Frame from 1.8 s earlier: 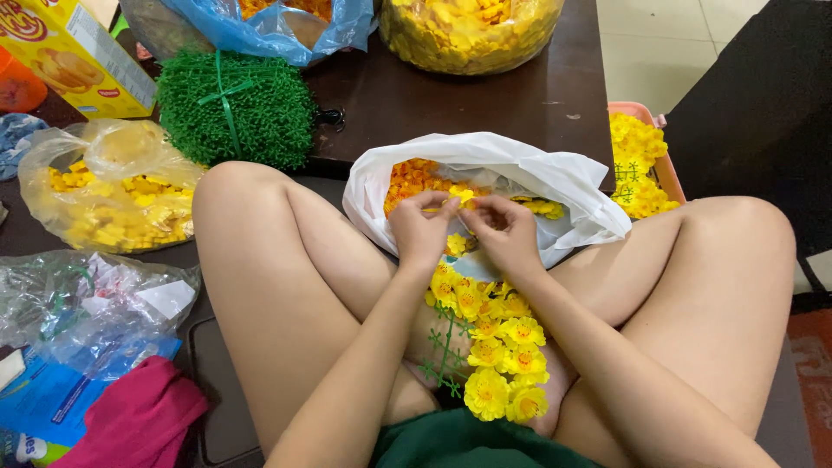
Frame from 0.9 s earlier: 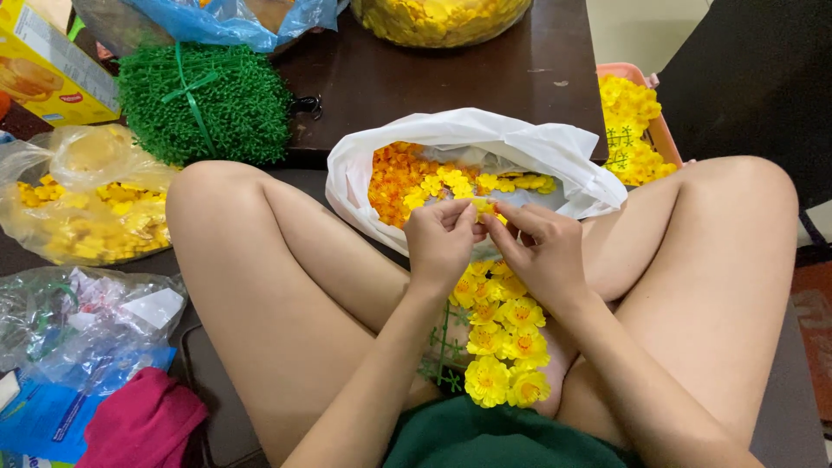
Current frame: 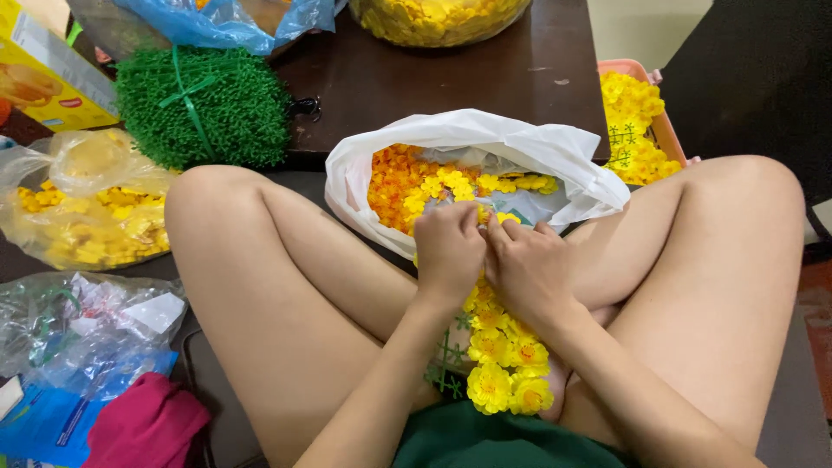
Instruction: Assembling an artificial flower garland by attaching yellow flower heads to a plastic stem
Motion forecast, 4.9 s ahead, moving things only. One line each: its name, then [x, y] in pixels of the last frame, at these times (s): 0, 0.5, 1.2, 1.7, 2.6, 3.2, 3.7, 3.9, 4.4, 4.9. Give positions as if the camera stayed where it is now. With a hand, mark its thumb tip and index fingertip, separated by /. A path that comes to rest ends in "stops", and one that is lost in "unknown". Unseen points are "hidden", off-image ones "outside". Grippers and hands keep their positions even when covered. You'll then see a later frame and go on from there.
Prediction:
yellow artificial flower head: [489, 217] [487, 227] [571, 204] [562, 205] [541, 218] [504, 186] [480, 222] [477, 225] [488, 209] [472, 211]
left hand: [471, 209]/[482, 211] [479, 216]/[477, 193] [531, 179]/[529, 179] [436, 148]/[444, 157] [404, 163]/[397, 212] [440, 191]/[450, 182] [478, 197]/[469, 200] [477, 184]/[478, 201] [478, 210]/[473, 201] [465, 204]/[467, 196]
right hand: [489, 243]/[489, 221] [487, 217]/[500, 184] [582, 195]/[576, 191] [568, 198]/[568, 195] [549, 207]/[548, 204] [494, 186]/[501, 173] [476, 221]/[491, 177] [476, 223]/[491, 183] [489, 200]/[508, 174] [471, 217]/[477, 202]

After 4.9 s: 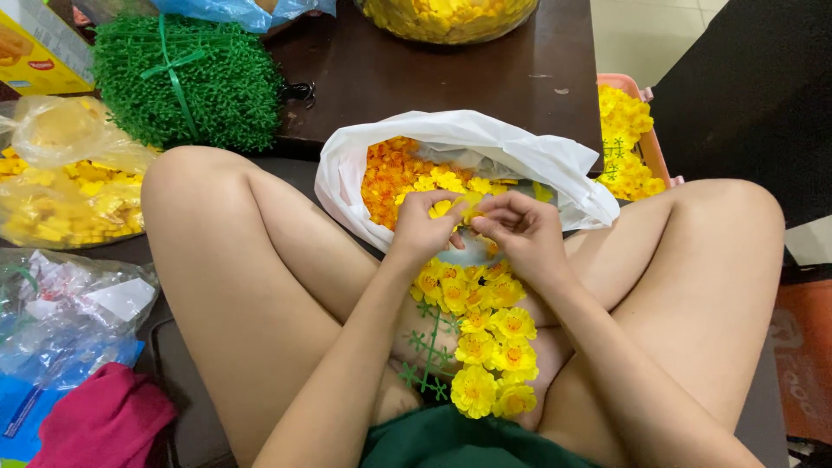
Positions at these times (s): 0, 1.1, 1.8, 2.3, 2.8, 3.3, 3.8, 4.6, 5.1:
yellow artificial flower head: [471, 214] [478, 207] [479, 211] [496, 199] [497, 194] [513, 192] [470, 219] [483, 210] [465, 271]
left hand: [463, 207]/[466, 198] [475, 208]/[485, 196] [473, 212]/[476, 202] [454, 202]/[471, 201] [482, 202]/[467, 216] [485, 222]/[497, 194] [475, 198]/[472, 200] [478, 204]/[477, 199] [433, 317]/[424, 311]
right hand: [470, 220]/[476, 205] [479, 213]/[491, 207] [480, 218]/[493, 210] [495, 205]/[512, 189] [493, 216]/[509, 192] [492, 206]/[516, 183] [463, 234]/[474, 212] [473, 231]/[484, 211] [451, 294]/[455, 266]

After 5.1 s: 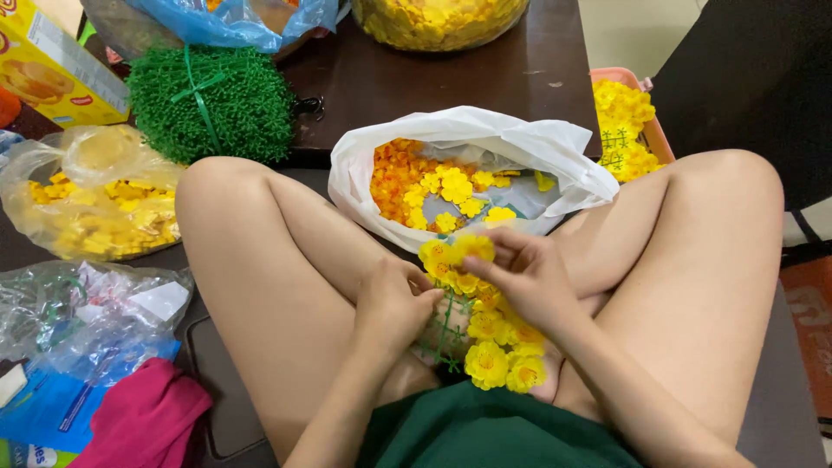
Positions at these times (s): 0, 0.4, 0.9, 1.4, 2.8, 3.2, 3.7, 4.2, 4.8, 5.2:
green plastic stem with yellow flowers: [478, 316] [482, 287] [484, 289] [486, 293] [498, 312] stops
yellow artificial flower head: [471, 250] [466, 273] [469, 273] [469, 272] [458, 303] stops
left hand: [442, 291]/[434, 287] [455, 256]/[451, 246] [464, 263]/[461, 250] [462, 268]/[464, 256] [410, 214]/[412, 204] [400, 213]/[407, 212] [432, 185]/[431, 196] [474, 193]/[472, 188] [487, 195]/[488, 191] [465, 179]/[460, 169]
right hand: [455, 263]/[458, 239] [469, 285]/[470, 262] [469, 279]/[471, 268] [469, 272]/[472, 262] [454, 227]/[456, 219] [484, 208]/[485, 191] [494, 200]/[496, 188] [492, 200]/[497, 190] [493, 200]/[499, 197] [496, 197]/[507, 194]

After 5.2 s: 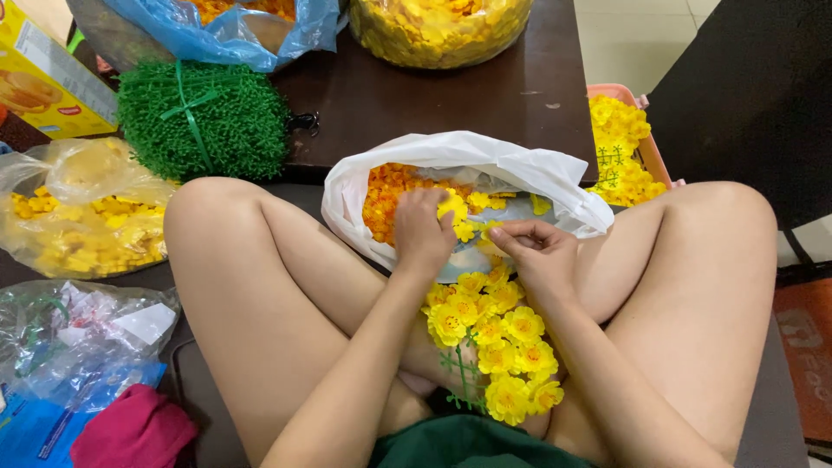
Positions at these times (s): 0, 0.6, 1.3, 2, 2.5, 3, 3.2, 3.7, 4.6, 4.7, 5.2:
yellow artificial flower head: [491, 230] [490, 231] [488, 221] [482, 225] [475, 232] [472, 236] [472, 236] [475, 232] [482, 232] [482, 232] [489, 225]
left hand: [457, 211]/[453, 200] [463, 204]/[461, 203] [477, 228]/[464, 217] [463, 229]/[458, 233] [457, 230]/[460, 224] [470, 231]/[474, 223] [470, 230]/[473, 221] [474, 225]/[475, 217] [479, 224]/[481, 218] [482, 226]/[482, 220] [486, 223]/[491, 221]
right hand: [489, 230]/[500, 226] [489, 227]/[496, 213] [491, 229]/[515, 202] [485, 230]/[507, 203] [475, 238]/[480, 216] [472, 244]/[480, 233] [468, 243]/[480, 231] [472, 242]/[482, 230] [482, 238]/[491, 232] [482, 236]/[491, 232] [486, 226]/[495, 222]

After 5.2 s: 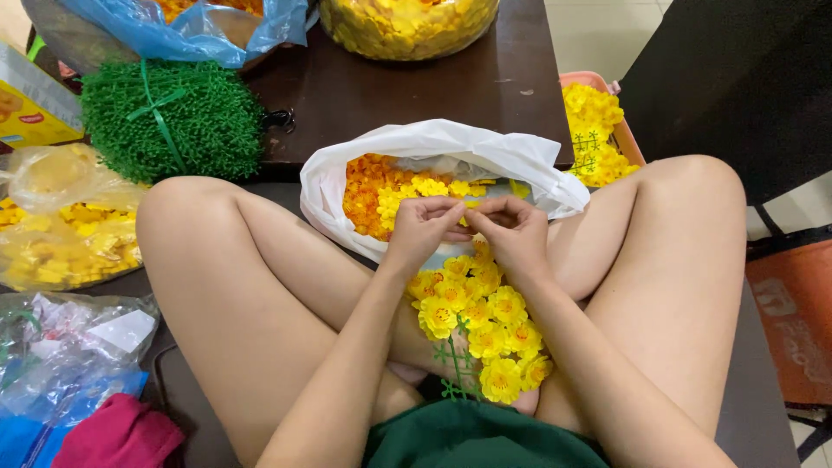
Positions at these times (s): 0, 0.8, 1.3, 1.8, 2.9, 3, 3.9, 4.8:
green plastic stem with yellow flowers: [480, 329] [480, 329] [480, 329] [480, 329] [480, 329] [480, 329] [475, 313] [484, 234]
yellow artificial flower head: [437, 319] [437, 319] [437, 319] [437, 319] [437, 319] [437, 319] [443, 285] [443, 265]
yellow artificial flower head: [469, 208] [482, 201] [487, 191] [477, 191] [467, 194] [468, 193] [493, 257] [483, 269]
left hand: [466, 206]/[471, 204] [445, 223]/[453, 213] [449, 220]/[447, 217] [446, 176]/[437, 170] [465, 194]/[458, 185] [467, 195]/[461, 186] [473, 305]/[439, 295] [476, 265]/[472, 248]
right hand: [466, 210]/[475, 205] [479, 199]/[487, 188] [474, 193]/[489, 178] [471, 196]/[483, 179] [465, 202]/[480, 192] [466, 200]/[481, 189] [481, 270]/[492, 244] [480, 282]/[488, 275]

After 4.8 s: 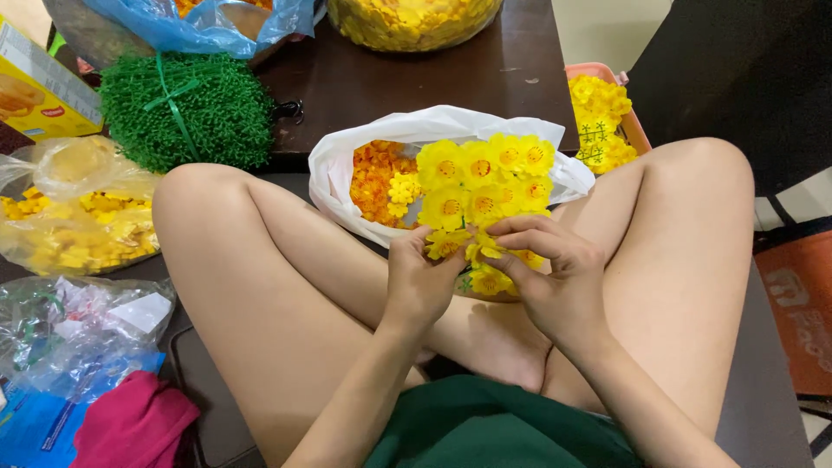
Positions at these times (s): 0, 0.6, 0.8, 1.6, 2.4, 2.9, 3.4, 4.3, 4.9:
green plastic stem with yellow flowers: [486, 214] [487, 218] [491, 218] [515, 328] [508, 344] stops
left hand: [477, 241]/[474, 225] [488, 243]/[483, 229] [487, 246]/[487, 231] [475, 306]/[485, 292] [382, 183]/[376, 178] [381, 189]/[376, 174] [392, 195]/[383, 172] [395, 212]/[388, 193] [394, 182]/[399, 185]
right hand: [480, 255]/[488, 248] [488, 254]/[500, 248] [495, 249]/[507, 243] [561, 188]/[561, 190] [532, 176]/[515, 185] [524, 174]/[508, 174] [524, 172]/[509, 172] [528, 175]/[521, 173] [428, 195]/[423, 194]

